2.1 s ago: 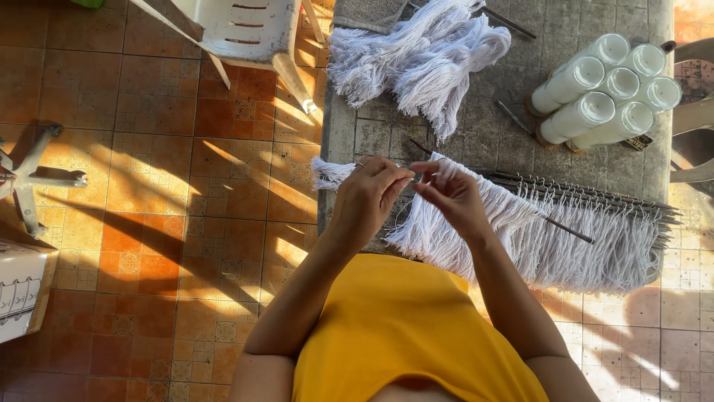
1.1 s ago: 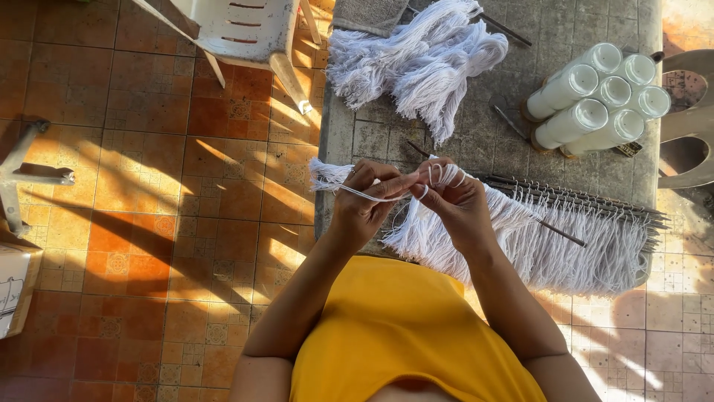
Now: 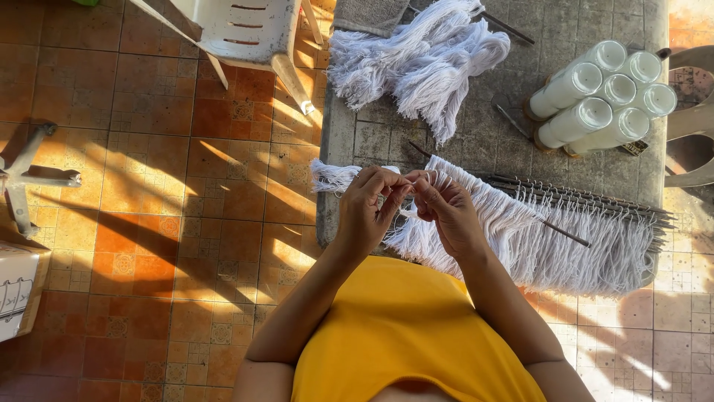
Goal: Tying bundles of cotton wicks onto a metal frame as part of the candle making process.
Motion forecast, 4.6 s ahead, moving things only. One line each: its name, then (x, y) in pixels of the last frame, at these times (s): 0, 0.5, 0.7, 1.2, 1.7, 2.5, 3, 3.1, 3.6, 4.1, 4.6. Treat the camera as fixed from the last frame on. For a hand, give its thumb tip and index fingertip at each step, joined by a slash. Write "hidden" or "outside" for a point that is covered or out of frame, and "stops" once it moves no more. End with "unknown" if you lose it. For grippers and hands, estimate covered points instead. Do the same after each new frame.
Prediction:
small twisted bundle of white wicks: (338, 176) (338, 176) (338, 176) (338, 176) (338, 176) (338, 176) (344, 156) (345, 157) (356, 159) stops
bunch of looped white wicks: (432, 179) (427, 187) (430, 189) (427, 187) (431, 177) (439, 180) (411, 170) (413, 169) (452, 156) (446, 172) (415, 226)
single white cotton wick: hidden hidden hidden hidden hidden hidden hidden hidden (415, 169) (410, 163) (385, 210)
left hand: (405, 186)/(404, 186) (391, 183)/(394, 187) (381, 180)/(389, 186) (398, 186)/(397, 184) (409, 188)/(404, 189) (375, 191)/(375, 190) (370, 188)/(373, 182) (367, 185)/(373, 180) (412, 159)/(418, 181) (393, 176)/(417, 197) (382, 147)/(395, 160)
right hand: (421, 181)/(416, 190) (415, 195)/(411, 200) (415, 191)/(410, 194) (401, 208)/(404, 209) (450, 165)/(416, 148) (436, 173)/(435, 173) (394, 174)/(395, 171) (391, 176)/(392, 172) (416, 169)/(421, 153) (416, 177)/(418, 172) (398, 244)/(396, 239)

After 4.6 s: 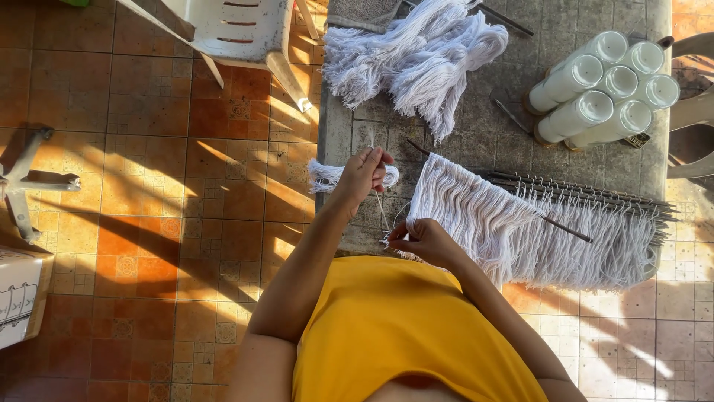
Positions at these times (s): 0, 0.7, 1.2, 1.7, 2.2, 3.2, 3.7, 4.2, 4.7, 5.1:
bunch of looped white wicks: (413, 227) (433, 187) (457, 178) (456, 188) (446, 191) (444, 193) (438, 193) (437, 191) (550, 159) (536, 167)
single white cotton wick: (383, 212) (403, 196) (409, 194) (405, 190) (413, 200) (411, 193) (406, 202) (405, 198) (429, 168) (417, 166)
left hand: (378, 149)/(391, 162) (400, 207)/(398, 203) (405, 213)/(401, 208) (383, 180)/(387, 181) (407, 209)/(407, 207) (408, 200)/(407, 203) (404, 204)/(402, 210) (401, 203)/(403, 206) (343, 166)/(351, 159) (343, 162)/(345, 162)
right hand: (396, 246)/(395, 240) (407, 185)/(404, 185) (422, 174)/(420, 175) (423, 189)/(419, 184) (421, 196)/(410, 188) (414, 197)/(407, 188) (410, 197)/(400, 191) (411, 194)/(403, 192) (537, 149)/(531, 148) (519, 159)/(517, 160)

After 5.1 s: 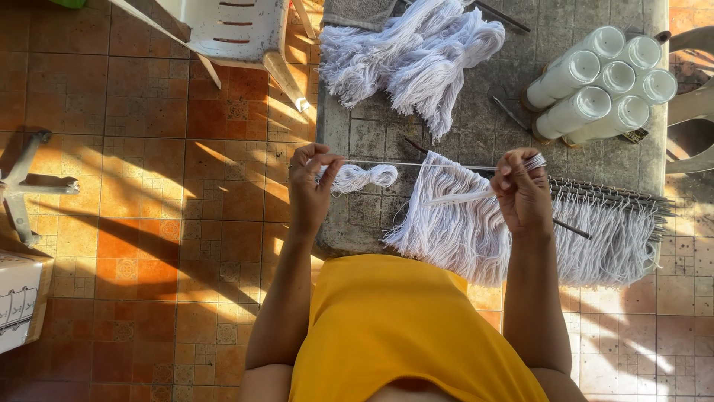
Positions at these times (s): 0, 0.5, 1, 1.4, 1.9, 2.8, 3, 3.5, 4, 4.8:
bunch of looped white wicks: (534, 163) (429, 168) (416, 173) (446, 181) (437, 184) (438, 188) (444, 186) (431, 188) (428, 194) (447, 202)
single white cotton wick: (415, 164) (397, 178) (367, 187) (376, 195) (401, 191) (401, 191) (401, 188) (400, 194) hidden hidden
left hand: (340, 161)/(343, 161) (394, 177)/(396, 174) (384, 191)/(385, 188) (392, 193)/(390, 183) (392, 189)/(390, 188) (381, 181)/(387, 185) (375, 179)/(381, 184) (386, 193)/(389, 192) (417, 192)/(413, 183) (436, 223)/(436, 150)
right hand: (517, 156)/(515, 156) (395, 184)/(399, 177) (371, 197)/(373, 188) (397, 191)/(401, 187) (398, 200)/(406, 196) (415, 193)/(412, 201) (417, 190)/(413, 197) (399, 203)/(403, 204) (442, 174)/(415, 168) (428, 198)/(416, 184)

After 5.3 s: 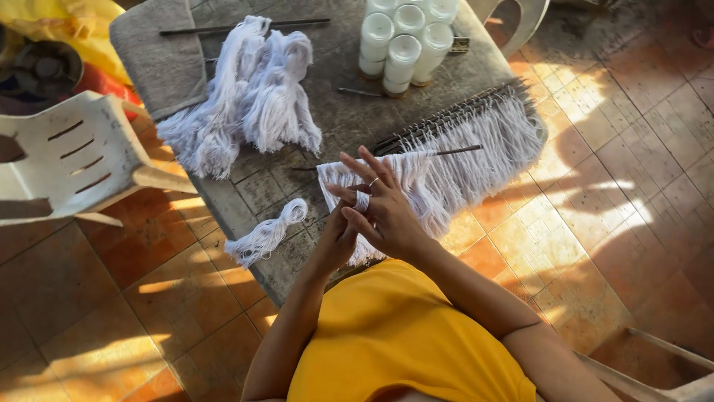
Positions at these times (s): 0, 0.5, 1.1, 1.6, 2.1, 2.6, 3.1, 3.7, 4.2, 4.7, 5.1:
small twisted bundle of white wicks: (268, 232) (268, 232) (270, 233) (269, 234) (267, 233) (247, 247) stops
bunch of looped white wicks: (361, 202) (348, 214) (309, 202) (299, 210) (333, 237) (327, 165) (322, 206) (338, 215) (337, 205) (343, 182) (324, 210)
single white cotton wick: hidden hidden hidden hidden (330, 279) (298, 174) (303, 227) (302, 216) (309, 224) (306, 221) (299, 221)
left hand: (361, 203)/(376, 190) (333, 234)/(341, 238) (283, 241)/(285, 239) (283, 236)/(284, 226) (283, 226)/(283, 215) (289, 225)/(307, 225) (298, 223)/(322, 217) (311, 220)/(318, 225) (309, 241)/(316, 241) (303, 254)/(316, 258) (283, 243)/(282, 227)
right hand: (346, 210)/(324, 189) (364, 164)/(359, 195) (303, 219)/(301, 215) (291, 221)/(295, 219) (332, 276)/(329, 279) (303, 186)/(310, 179) (299, 230)/(302, 224) (322, 217)/(318, 226) (314, 208)/(309, 210) (316, 188)/(311, 185) (294, 232)/(301, 231)

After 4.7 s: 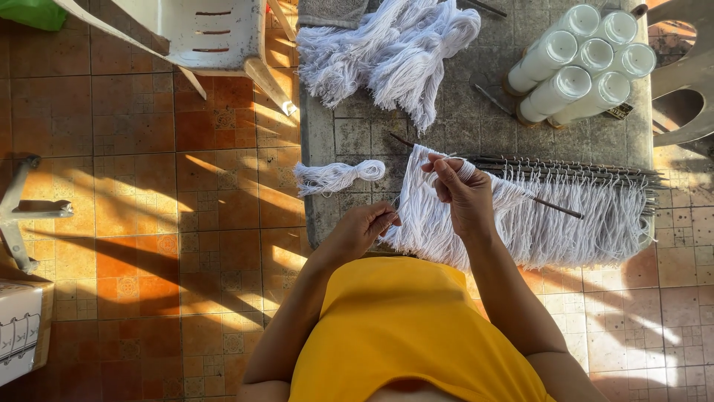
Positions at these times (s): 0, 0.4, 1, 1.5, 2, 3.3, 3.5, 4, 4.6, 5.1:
bunch of looped white wicks: (466, 171) (443, 185) (419, 201) (472, 167) (441, 164) (423, 177) (426, 176) (420, 177) (416, 178) (426, 185)
single white cotton wick: (411, 185) (416, 182) (410, 190) (436, 161) (386, 179) (390, 188) (382, 185) stops
left hand: (390, 213)/(398, 223) (396, 192)/(398, 177) (406, 187)/(405, 186) (380, 197)/(398, 207) (374, 176)/(372, 176) (392, 203)/(378, 188) (373, 188)/(370, 184) (384, 191)/(384, 175) (368, 184)/(372, 189) (365, 191)/(368, 195)
right hand: (439, 161)/(433, 157) (404, 189)/(408, 192) (398, 212)/(396, 212) (432, 163)/(437, 161) (408, 187)/(415, 172) (384, 179)/(387, 176) (389, 188)/(392, 188) (392, 182)/(391, 187) (398, 185)/(394, 191) (393, 190)/(387, 185)

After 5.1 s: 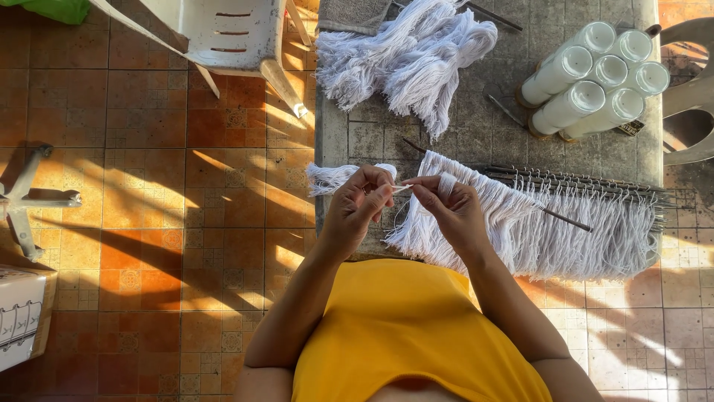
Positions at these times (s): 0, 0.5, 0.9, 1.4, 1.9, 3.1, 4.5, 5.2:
small twisted bundle of white wicks: (339, 178) (339, 178) (339, 178) (339, 178) (339, 178) (348, 163) (351, 163) (359, 168)
bunch of looped white wicks: (445, 186) (426, 187) (434, 187) (441, 180) (432, 183) (389, 170) (404, 171) (397, 177)
single white cotton wick: (400, 188) (397, 205) hidden hidden hidden hidden hidden hidden
left hand: (386, 189)/(388, 193) (394, 184)/(394, 184) (440, 197)/(427, 193) (434, 194)/(427, 187) (362, 208)/(364, 211) (369, 175)/(372, 171) (373, 179)/(375, 173) (377, 175)/(379, 176)
right hand: (412, 190)/(406, 185) (415, 203)/(414, 210) (437, 176)/(434, 186) (455, 166)/(416, 161) (443, 161)/(434, 173) (381, 180)/(380, 174) (388, 180)/(392, 169) (385, 184)/(390, 188)

